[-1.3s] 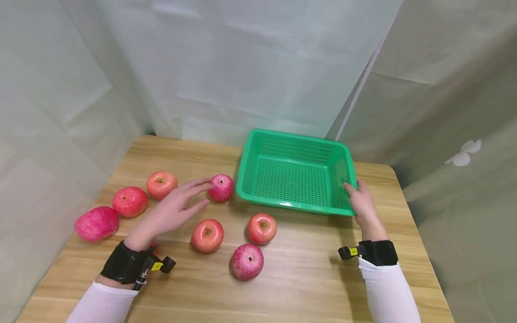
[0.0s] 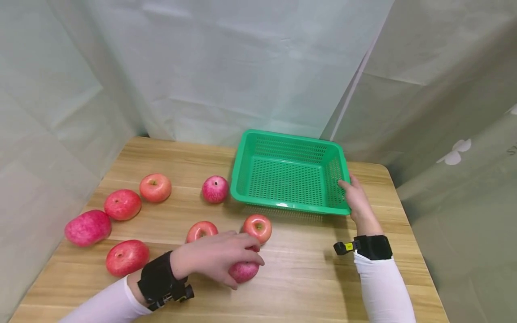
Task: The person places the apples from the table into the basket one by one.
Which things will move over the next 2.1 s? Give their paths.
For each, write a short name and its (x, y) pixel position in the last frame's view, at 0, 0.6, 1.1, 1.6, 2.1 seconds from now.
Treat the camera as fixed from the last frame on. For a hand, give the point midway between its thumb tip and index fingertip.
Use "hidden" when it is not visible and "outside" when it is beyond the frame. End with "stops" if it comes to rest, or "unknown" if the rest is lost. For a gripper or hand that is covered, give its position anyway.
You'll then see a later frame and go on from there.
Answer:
mottled dark pink apple: (243, 265) (242, 266) (241, 267) (243, 268) (265, 229)
left hand: (241, 278) (238, 277) (237, 279) (241, 277) (266, 236)

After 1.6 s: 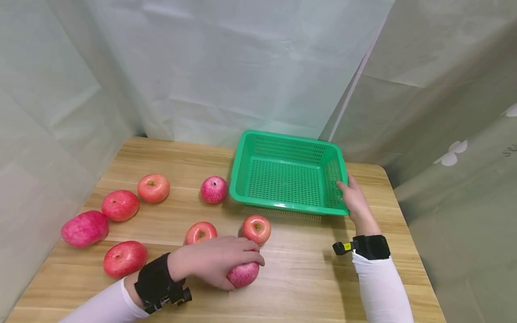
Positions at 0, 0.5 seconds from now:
mottled dark pink apple: (242, 269) (265, 230)
left hand: (240, 278) (266, 237)

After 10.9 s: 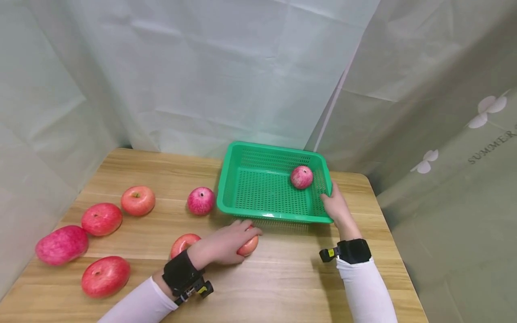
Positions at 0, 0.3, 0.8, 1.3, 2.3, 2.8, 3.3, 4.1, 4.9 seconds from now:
orange-red apple: (245, 241) (245, 241) (244, 241) (245, 240) (246, 241) (249, 243) (265, 235) (278, 209) (288, 196)
left hand: (244, 247) (244, 246) (246, 247) (247, 246) (247, 247) (251, 249) (268, 244) (282, 220) (287, 204)

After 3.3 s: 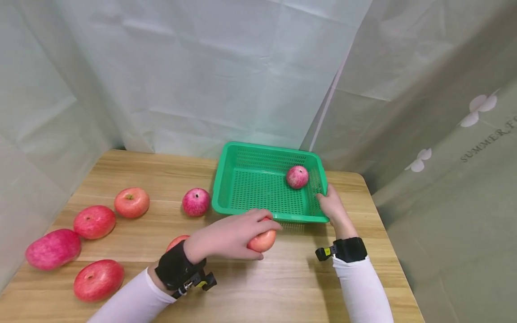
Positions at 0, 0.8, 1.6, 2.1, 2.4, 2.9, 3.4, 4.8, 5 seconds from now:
orange-red apple: (261, 236) (273, 209) (283, 196) (287, 197) (288, 197) (294, 199) (295, 200) (301, 204) (302, 204)
left hand: (263, 245) (277, 220) (283, 204) (286, 205) (290, 201) (294, 202) (295, 204) (300, 203) (300, 201)

